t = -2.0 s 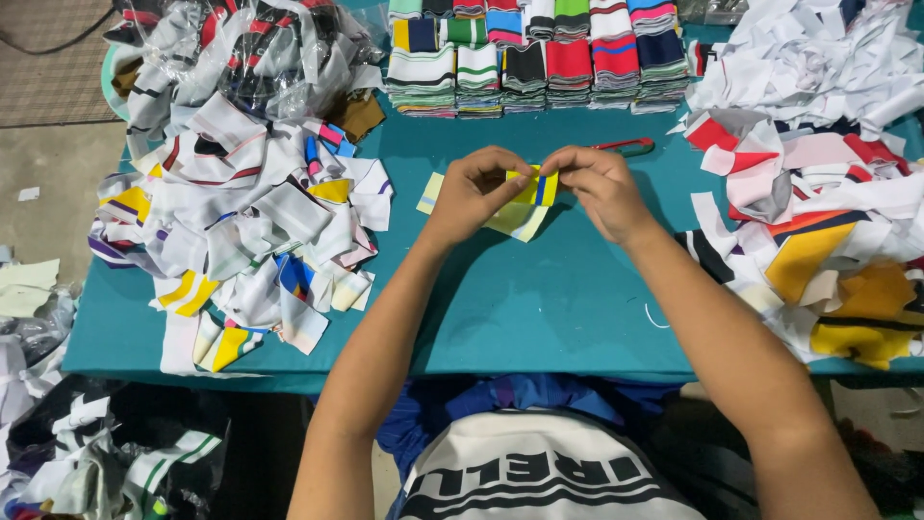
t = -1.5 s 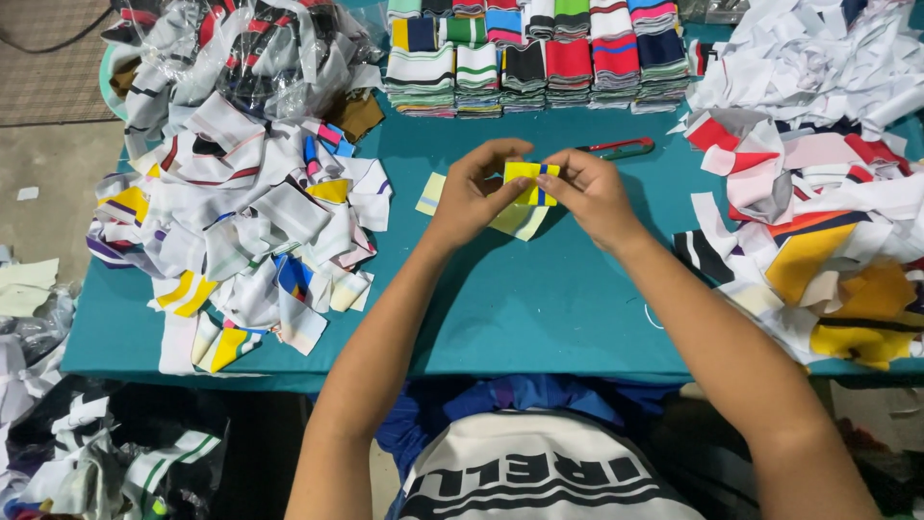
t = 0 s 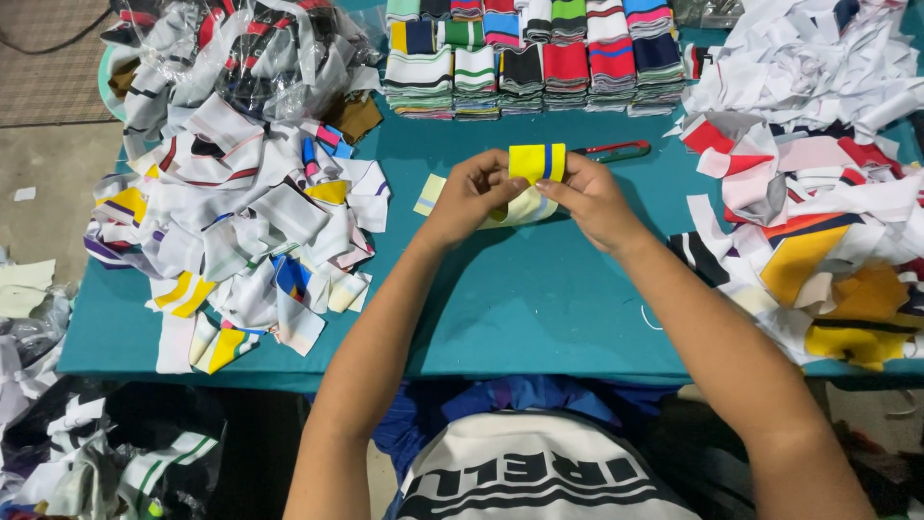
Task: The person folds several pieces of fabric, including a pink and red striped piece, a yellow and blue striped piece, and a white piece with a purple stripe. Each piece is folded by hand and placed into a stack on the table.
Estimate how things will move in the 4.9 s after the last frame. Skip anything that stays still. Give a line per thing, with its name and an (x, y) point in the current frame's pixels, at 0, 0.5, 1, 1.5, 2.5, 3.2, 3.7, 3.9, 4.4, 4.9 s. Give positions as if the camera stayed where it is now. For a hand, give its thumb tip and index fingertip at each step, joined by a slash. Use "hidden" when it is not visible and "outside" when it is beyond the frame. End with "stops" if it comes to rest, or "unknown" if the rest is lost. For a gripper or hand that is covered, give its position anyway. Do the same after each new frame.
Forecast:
yellow fabric strip with blue stripe: (531, 176) (530, 184) (529, 200) (528, 196) (556, 183) (545, 219) (541, 223) (540, 224) (537, 219) (534, 214)
left hand: (527, 181)/(530, 170) (517, 178)/(527, 174) (529, 190)/(534, 175) (537, 191)/(537, 162) (534, 234)/(531, 212) (538, 193)/(508, 192) (538, 179)/(533, 185) (532, 177)/(530, 180) (529, 182)/(526, 181) (526, 182)/(526, 177)
right hand: (533, 181)/(530, 169) (545, 186)/(540, 172) (556, 180)/(540, 173) (540, 175)/(534, 173) (614, 134)/(615, 134) (554, 163)/(553, 161) (544, 175)/(537, 170) (540, 181)/(530, 174) (537, 183)/(531, 176) (530, 183)/(524, 169)

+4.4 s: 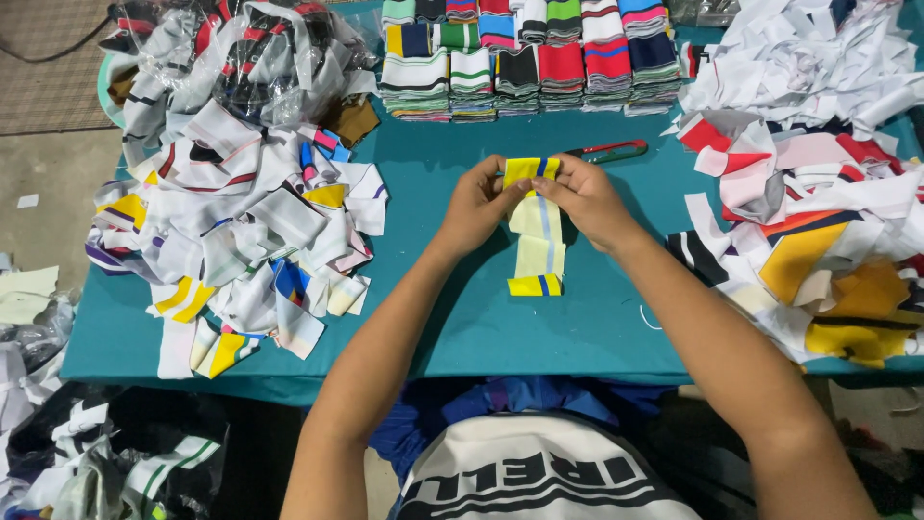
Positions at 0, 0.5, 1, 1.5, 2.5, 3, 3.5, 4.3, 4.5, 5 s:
left hand: (528, 183)/(524, 181) (525, 183)/(525, 178) (503, 170)/(520, 175) (525, 181)/(519, 157) (520, 170)/(517, 170) (526, 175)/(524, 177) (528, 180)/(525, 173) (525, 180)/(524, 168) (526, 177)/(515, 144) (526, 179)/(523, 183)
right hand: (535, 184)/(529, 177) (529, 184)/(522, 170) (559, 178)/(541, 166) (539, 174)/(534, 159) (530, 186)/(526, 188) (535, 185)/(526, 182) (533, 186)/(526, 174) (545, 173)/(537, 156) (535, 184)/(528, 174) (531, 188)/(526, 178)

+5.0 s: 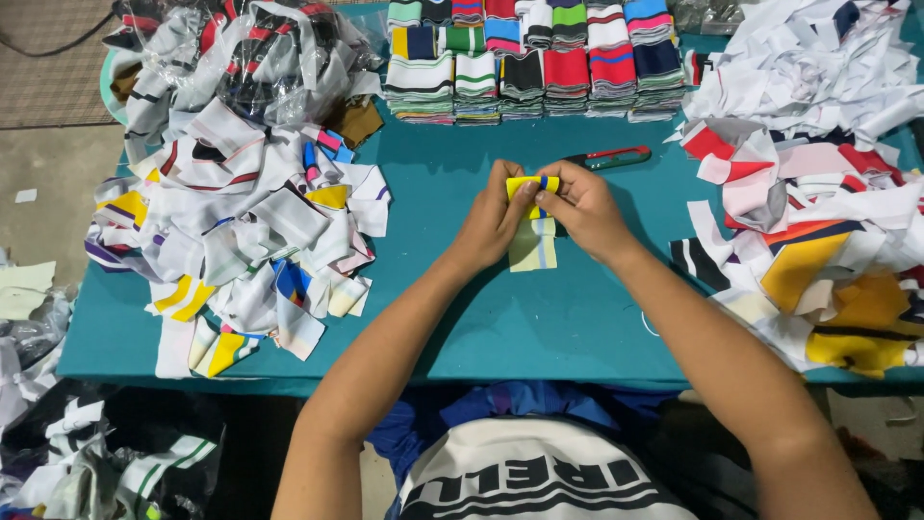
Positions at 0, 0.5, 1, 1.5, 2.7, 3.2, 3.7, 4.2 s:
yellow fabric strip with blue stripe: (533, 212) (530, 210) (536, 193) (535, 184) (534, 197) (537, 194) (534, 182) (533, 173)
left hand: (530, 184)/(526, 188) (527, 182)/(525, 179) (536, 182)/(535, 181) (522, 182)/(531, 173) (528, 186)/(531, 165) (525, 176)/(527, 158) (528, 182)/(527, 173) (528, 187)/(534, 176)
right hand: (534, 192)/(529, 182) (538, 197)/(529, 188) (538, 185)/(529, 174) (543, 180)/(536, 165) (544, 177)/(540, 165) (538, 185)/(539, 175) stops

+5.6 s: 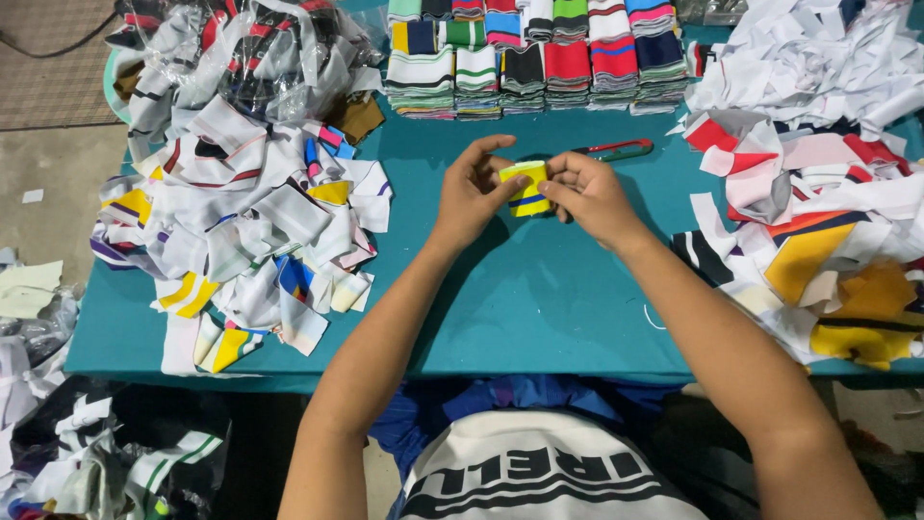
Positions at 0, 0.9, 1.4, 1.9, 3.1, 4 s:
yellow fabric strip with blue stripe: (525, 189) (531, 195) (532, 187) (533, 183) (568, 51) (559, 60)
left hand: (524, 181)/(512, 139) (533, 205)/(529, 148) (532, 198)/(530, 148) (531, 188)/(525, 144) (538, 192)/(540, 165) (538, 198)/(541, 171)
right hand: (543, 185)/(539, 180) (539, 186)/(538, 178) (539, 191)/(536, 181) (541, 179)/(539, 176) (580, 40)/(584, 47) (549, 69)/(553, 46)

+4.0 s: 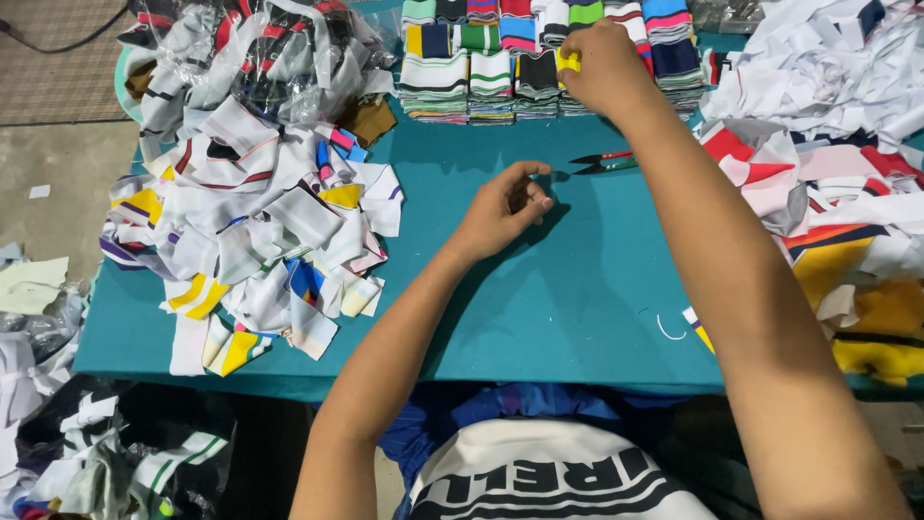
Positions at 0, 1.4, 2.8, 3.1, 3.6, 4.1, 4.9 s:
white fabric strip with purple stripe: (380, 198) (380, 198) (561, 167) (592, 157) (639, 189) (636, 155) (594, 164)
left hand: (549, 200)/(551, 173) (524, 197)/(521, 180) (513, 198)/(516, 168) (520, 199)/(508, 173) (538, 222)/(530, 217) (465, 156)/(473, 132) (348, 103)/(361, 119)
right hand: (560, 71)/(563, 49) (641, 184)/(644, 184) (657, 131)/(638, 139) (747, 106)/(736, 83) (881, 114)/(881, 78) (897, 120)/(878, 88) (844, 105)/(826, 97)

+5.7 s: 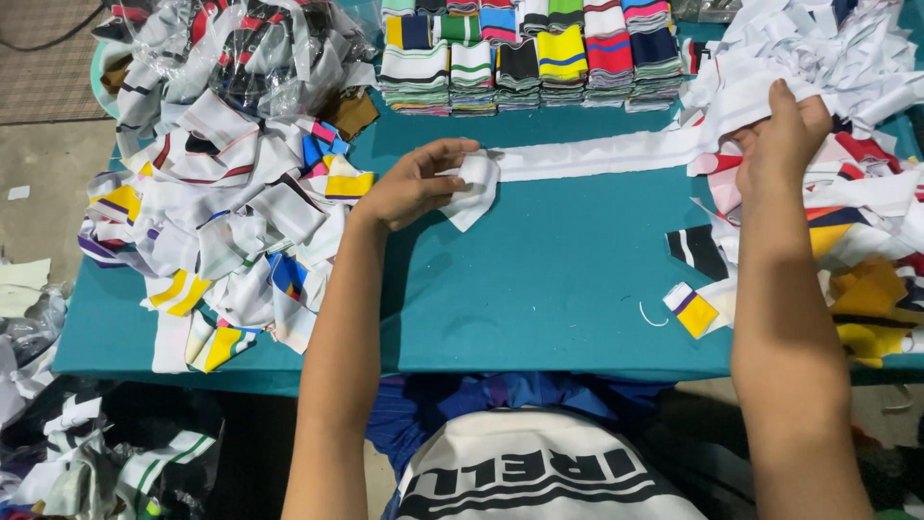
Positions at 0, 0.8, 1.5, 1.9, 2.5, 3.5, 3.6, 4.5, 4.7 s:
white fabric strip with purple stripe: (606, 153) (523, 191) (517, 221) (511, 224) (515, 226) (515, 223) stops
left hand: (464, 186)/(479, 147) (537, 216)/(548, 179) (543, 194)/(536, 151) (532, 179)/(533, 167) (514, 170)/(530, 158) (530, 168)/(533, 165) (530, 167)/(531, 162) (530, 164)/(528, 172) (533, 167)/(531, 169)
right hand: (778, 85)/(780, 98) (546, 160)/(531, 155) (544, 154)/(540, 157) (547, 183)/(515, 184) (540, 171)/(540, 162) (543, 165)/(537, 165) stops

